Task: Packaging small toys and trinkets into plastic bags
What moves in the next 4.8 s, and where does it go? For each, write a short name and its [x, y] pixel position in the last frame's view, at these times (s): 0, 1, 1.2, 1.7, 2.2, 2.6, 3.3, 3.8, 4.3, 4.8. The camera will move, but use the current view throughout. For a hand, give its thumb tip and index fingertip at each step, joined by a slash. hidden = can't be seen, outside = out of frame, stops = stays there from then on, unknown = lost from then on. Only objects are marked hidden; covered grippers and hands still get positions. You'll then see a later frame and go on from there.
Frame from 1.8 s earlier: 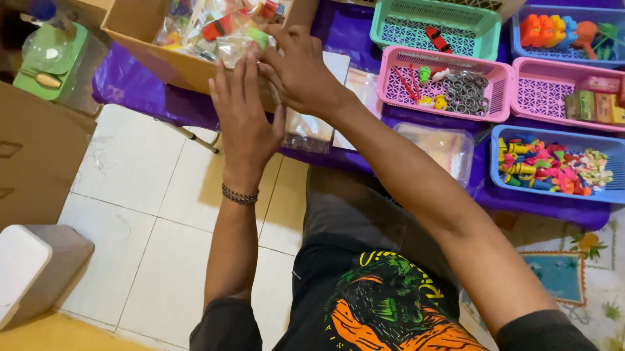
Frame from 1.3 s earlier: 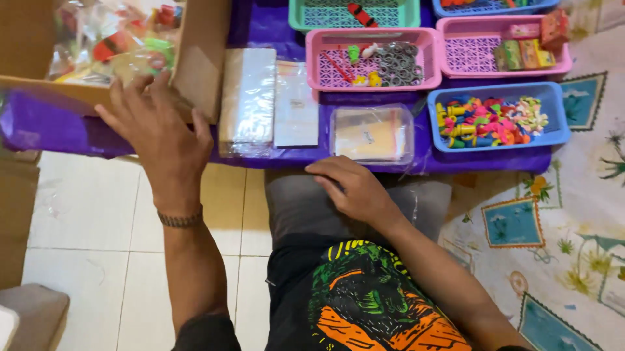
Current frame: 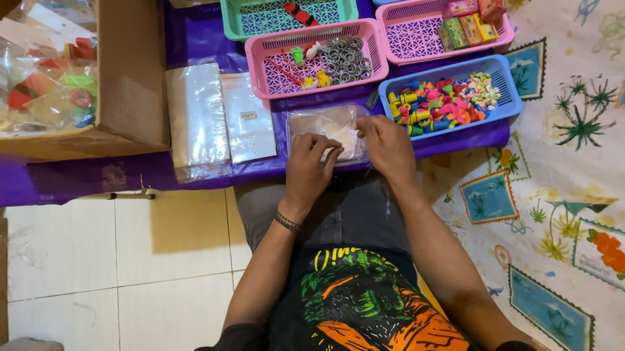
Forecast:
small clear plastic bag: [334, 133] [382, 204] [382, 200] [382, 197] [376, 204] [376, 203] [381, 204] [376, 202] [380, 193] [377, 191]
left hand: [340, 147]/[337, 146] [371, 190]/[372, 182] [370, 191]/[370, 184] [380, 198]/[376, 188] [370, 186]/[385, 178] [371, 188]/[388, 186] [377, 195]/[386, 173] [385, 209]/[384, 186] [377, 199]/[374, 178] [372, 197]/[369, 176]
right hand: [366, 124]/[357, 126] [411, 187]/[410, 188] [409, 191]/[418, 180] [390, 191]/[396, 186] [385, 208]/[385, 195] [406, 214]/[392, 200] [389, 211]/[391, 191] [391, 205]/[394, 196] [425, 153]/[429, 144] [419, 130]/[419, 111]

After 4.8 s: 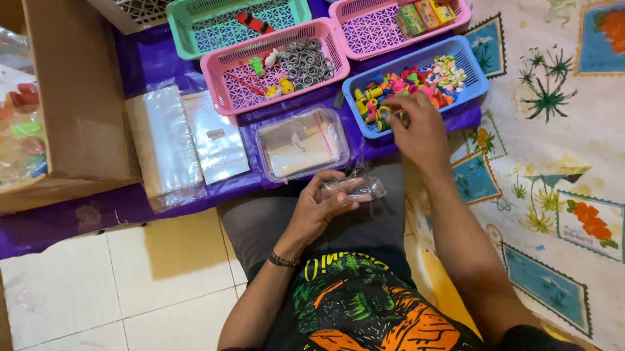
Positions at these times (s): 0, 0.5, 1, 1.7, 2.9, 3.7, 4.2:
yellow toy whistle: [385, 113] [375, 180] [354, 184] [339, 194] [341, 190] [342, 194] hidden
blue and yellow toy whistle: hidden hidden hidden hidden [381, 164] [335, 188] [340, 185]
left hand: [347, 196]/[343, 174] [338, 200]/[334, 172] [339, 196]/[334, 158] [342, 199]/[333, 162] [346, 191]/[337, 160] [354, 200]/[342, 163] [344, 191]/[340, 165]
right hand: [387, 120]/[383, 102] [385, 189]/[382, 165] [368, 186]/[365, 181] [389, 166]/[389, 156] [386, 172]/[390, 152] [362, 187]/[346, 182] [352, 195]/[360, 176]

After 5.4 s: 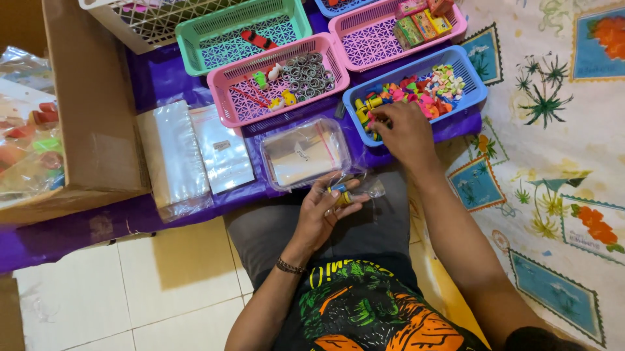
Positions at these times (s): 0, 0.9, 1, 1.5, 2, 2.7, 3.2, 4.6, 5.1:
pink balloon: hidden [380, 177] [372, 187] [348, 195] stops
green balloon: hidden hidden hidden hidden hidden [415, 145] [374, 187] [360, 201] [359, 201]
right hand: [373, 124]/[372, 115] [382, 178]/[387, 172] [372, 187]/[373, 180] [379, 187]/[368, 180] [423, 115]/[424, 109] [414, 147]/[417, 134] [377, 189]/[381, 178] [400, 112]/[395, 104] [398, 117]/[395, 107]

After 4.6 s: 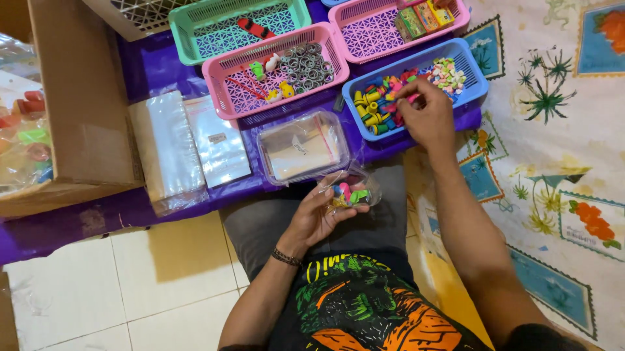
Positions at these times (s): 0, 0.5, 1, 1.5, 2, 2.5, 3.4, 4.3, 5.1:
blue balloon: hidden hidden [404, 145] [358, 184] [335, 183] stops
right hand: [400, 106]/[395, 98] [398, 111]/[396, 101] [403, 144]/[406, 136] [377, 181]/[367, 177] [396, 133]/[395, 127] [388, 106]/[394, 108] [384, 187]/[362, 182] [405, 183]/[374, 180] [407, 82]/[409, 77]

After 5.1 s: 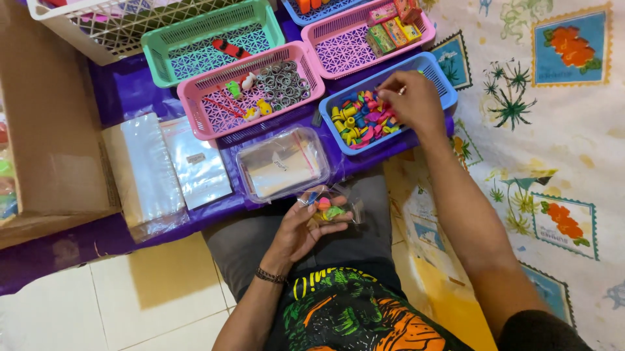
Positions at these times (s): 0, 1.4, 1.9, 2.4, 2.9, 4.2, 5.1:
orange balloon: [324, 205] [324, 204] [327, 204] [329, 202] [337, 202] [328, 202] [322, 199]
purple balloon: [383, 101] [341, 206] [342, 210] [351, 196] hidden hidden [332, 203]
right hand: [379, 95]/[381, 90] [349, 205]/[346, 202] [342, 214]/[349, 200] [358, 197]/[359, 194] [351, 204]/[347, 198] [361, 207]/[349, 202] [343, 219]/[336, 210]

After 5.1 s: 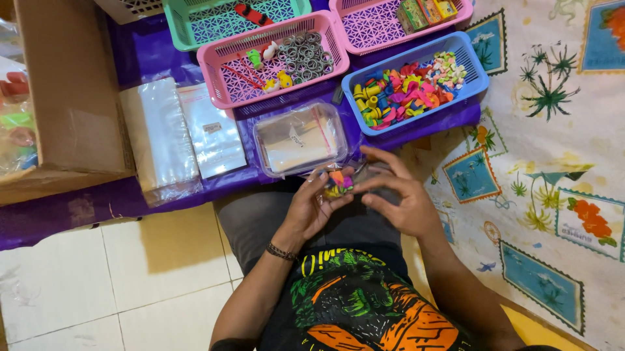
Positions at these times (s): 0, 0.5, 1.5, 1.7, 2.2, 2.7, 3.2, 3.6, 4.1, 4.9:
right hand: [361, 198]/[354, 188] [371, 120]/[373, 117] [372, 178]/[355, 177] [375, 186]/[345, 184] [411, 125]/[410, 116] [405, 104]/[411, 101] [405, 105]/[410, 100] [410, 102]/[412, 99] [407, 106]/[409, 101] [406, 120]/[407, 109]

